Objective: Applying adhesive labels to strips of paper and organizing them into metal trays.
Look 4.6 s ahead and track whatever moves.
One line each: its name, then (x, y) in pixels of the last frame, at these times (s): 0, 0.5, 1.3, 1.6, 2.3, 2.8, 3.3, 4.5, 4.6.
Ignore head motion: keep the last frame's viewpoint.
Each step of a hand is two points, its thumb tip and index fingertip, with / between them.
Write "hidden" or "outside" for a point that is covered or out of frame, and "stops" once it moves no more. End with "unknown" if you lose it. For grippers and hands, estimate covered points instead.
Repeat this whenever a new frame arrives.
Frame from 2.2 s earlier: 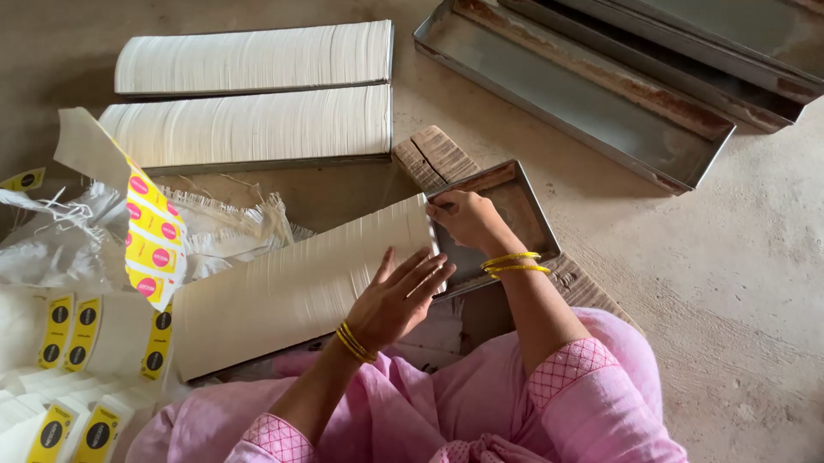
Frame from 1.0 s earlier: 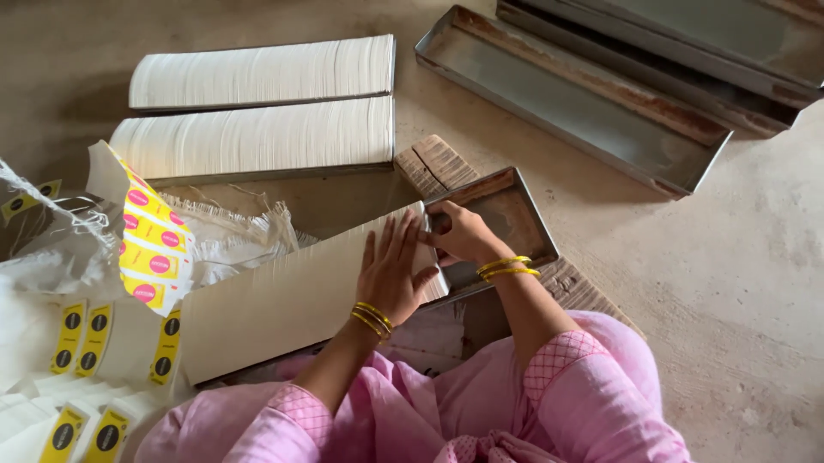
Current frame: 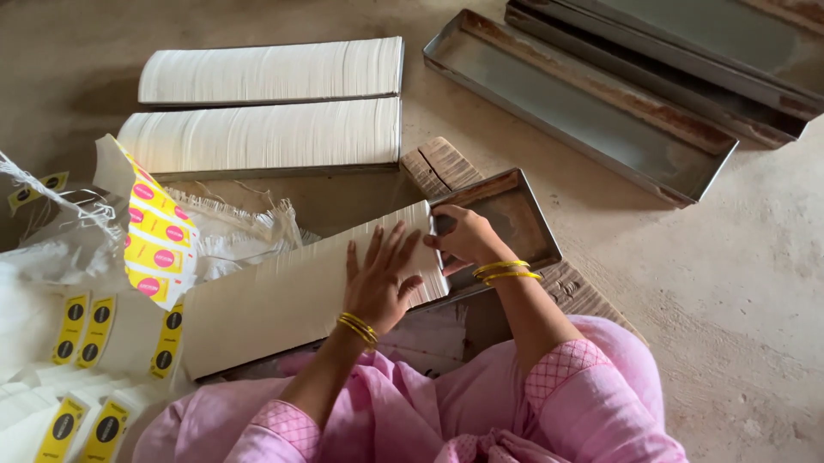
bundle of yellow printed paper strips: (59, 433) (59, 433) (59, 433) (59, 433) (59, 433) hidden hidden (105, 405) (103, 410)
left hand: (422, 281)/(411, 232) (404, 304)/(417, 266) (397, 317)/(402, 270) (397, 314)/(400, 268) (382, 270)/(360, 234) (126, 380)/(103, 360) (124, 368)/(139, 353) (35, 421)/outside (40, 420)/outside
right hand: (426, 243)/(430, 213) (423, 238)/(425, 216) (426, 251)/(427, 218) (426, 250)/(429, 217) (436, 241)/(425, 218) (447, 239)/(442, 214) (193, 369)/(187, 358) (111, 375)/(130, 375) (97, 378)/(117, 378)

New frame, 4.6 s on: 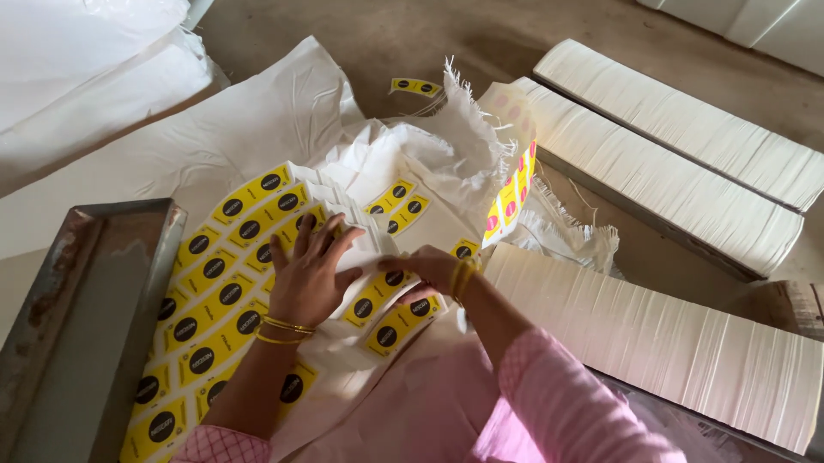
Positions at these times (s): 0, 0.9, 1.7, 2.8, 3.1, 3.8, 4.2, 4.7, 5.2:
bundle of yellow printed paper strips: (377, 292) (404, 269) outside outside (492, 450) (810, 402) outside outside hidden
left hand: (358, 273)/(356, 230) (359, 270)/(361, 228) (459, 453)/(459, 433) (461, 460)/(458, 407) (446, 430)/(461, 407) (734, 430)/(760, 410) outside outside outside
right hand: (389, 264)/(389, 271) (425, 253)/(418, 253) outside/(501, 433) (480, 440)/(479, 414) (495, 452)/(502, 423) (791, 392)/(804, 389) (805, 359)/(795, 357) (806, 358)/(795, 356) (776, 362)/(767, 354)

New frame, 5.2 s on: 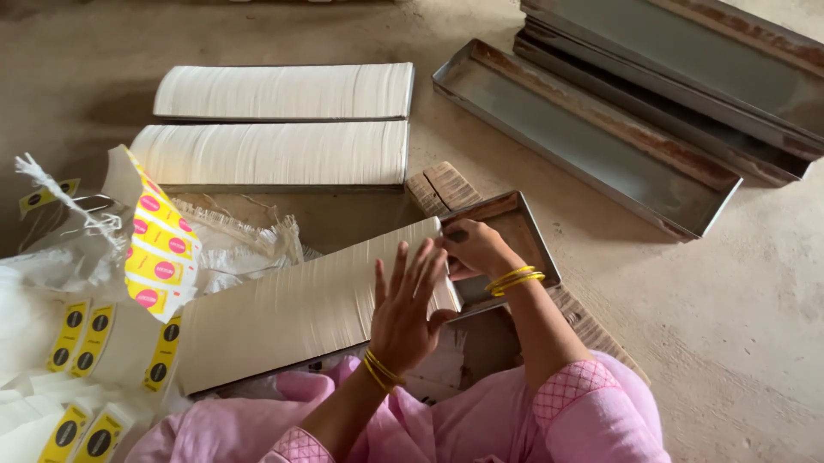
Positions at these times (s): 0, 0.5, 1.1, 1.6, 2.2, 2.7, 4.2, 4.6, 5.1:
bundle of yellow printed paper strips: (99, 439) (99, 439) (99, 439) (99, 439) (99, 439) hidden (132, 418) (142, 417) outside
left hand: (460, 311)/(439, 250) (464, 310)/(437, 253) (454, 315)/(434, 262) (444, 316)/(456, 286) (317, 323)/(309, 299) (175, 410)/(126, 382) outside outside outside
right hand: (446, 238)/(446, 234) (441, 239)/(445, 236) (443, 260)/(437, 232) (441, 252)/(436, 225) (440, 259)/(444, 228) (408, 258)/(405, 235) (168, 395)/(170, 383) (173, 396)/(179, 378) (212, 437)/(199, 402)

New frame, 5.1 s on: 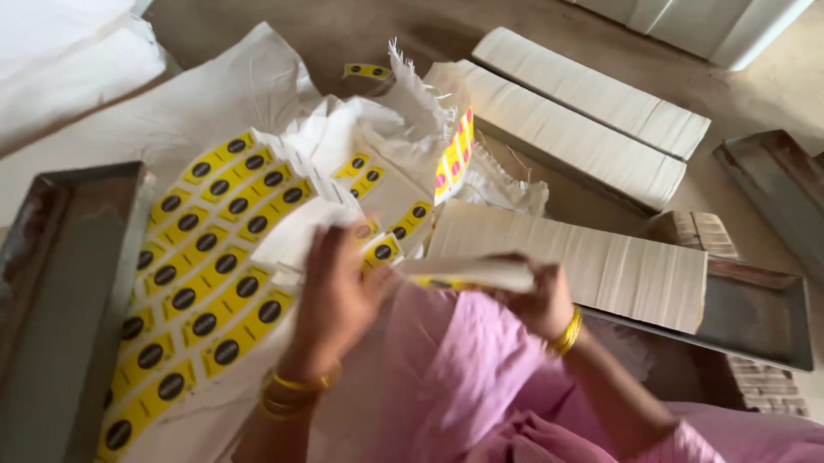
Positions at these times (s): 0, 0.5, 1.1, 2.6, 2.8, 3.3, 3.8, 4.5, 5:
bundle of yellow printed paper strips: (463, 275) (454, 327) (454, 327) (511, 306) (613, 274) (715, 297) (731, 294) hidden hidden
left hand: (390, 270)/(366, 219) (420, 325)/(430, 302) (391, 323)/(393, 286) (457, 286)/(486, 269) (572, 251)/(612, 222) (650, 295)/(668, 270) (711, 345)/(724, 284) (559, 247)/(552, 224) (412, 253)/(402, 226)
right hand: (481, 289)/(486, 258) (439, 346)/(456, 293) (442, 337)/(458, 306) (508, 326)/(514, 296) (596, 291)/(596, 258) (694, 290)/(718, 304) (730, 271)/(724, 270) (748, 261)/(743, 259) (690, 261)/(683, 257)

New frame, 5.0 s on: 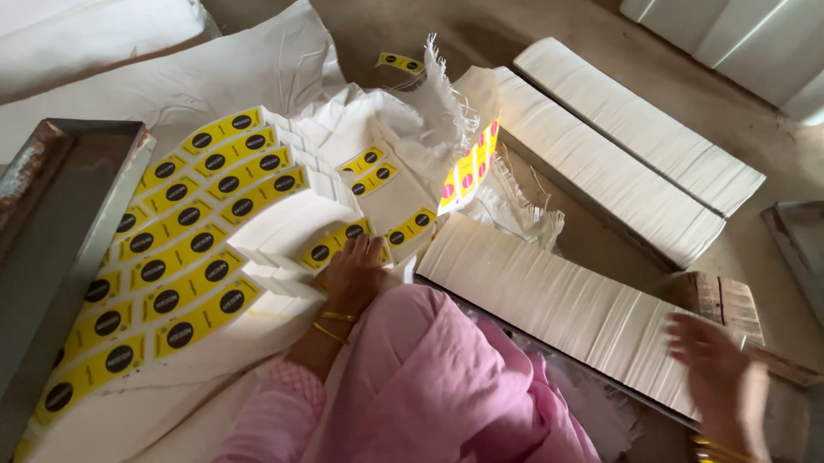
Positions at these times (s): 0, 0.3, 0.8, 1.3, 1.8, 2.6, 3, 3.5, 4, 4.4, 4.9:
bundle of yellow printed paper strips: (354, 264) (359, 262) (366, 258) (373, 260) (447, 264) (394, 371) (395, 364) (557, 348) (727, 378) (764, 382) hidden
left hand: (388, 271)/(380, 242) (381, 261)/(373, 231) (347, 242)/(352, 225) (341, 246)/(344, 253) (421, 290)/(412, 234) (323, 358)/(358, 310) (354, 352)/(369, 317) (476, 318)/(495, 275) (665, 377)/(678, 347) (725, 424)/(758, 370) (694, 393)/(721, 336)
right hand: (683, 328)/(676, 321) (423, 253)/(417, 248) (368, 254)/(372, 252) (377, 258)/(377, 252) (451, 275)/(458, 251) (404, 379)/(407, 343) (400, 370)/(413, 344) (528, 345)/(544, 324) (724, 372)/(743, 366) (753, 344)/(745, 349) (738, 339)/(723, 331)

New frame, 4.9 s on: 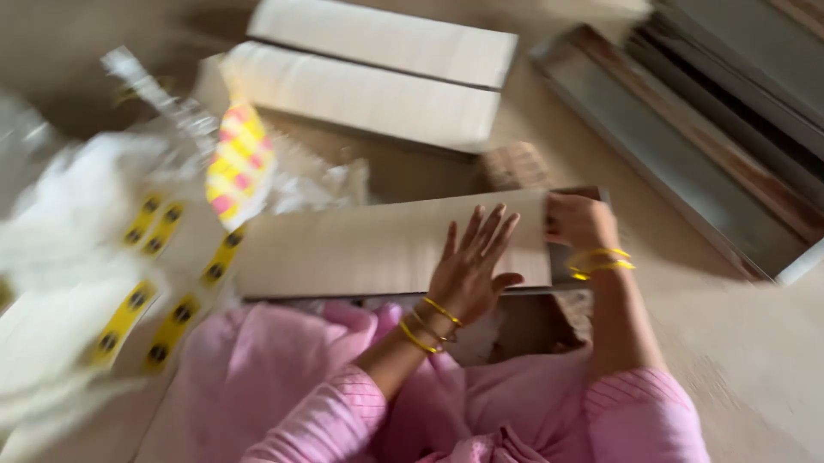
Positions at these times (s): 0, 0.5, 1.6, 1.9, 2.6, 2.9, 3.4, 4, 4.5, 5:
bundle of yellow printed paper strips: (122, 322) (122, 322) (148, 285) (172, 297) (161, 295) (148, 291) (155, 288) (184, 281) (189, 289) (192, 295)
left hand: (514, 276)/(507, 215) (190, 282)/(178, 277) (178, 286)/(154, 274) (104, 271)/(59, 236) (134, 275)/(108, 229) (128, 272)/(109, 228) (151, 271)/(128, 240) (202, 283)/(182, 262) (198, 283)/(187, 273) (171, 263)/(170, 242)
right hand: (557, 200)/(546, 198) (505, 200)/(496, 206) (197, 272)/(214, 285) (197, 273)/(211, 281) (189, 282)/(201, 279) (183, 279)/(197, 275) (233, 243)/(240, 244) (238, 249)/(239, 254) (201, 264)/(207, 279) (194, 279)/(205, 277)

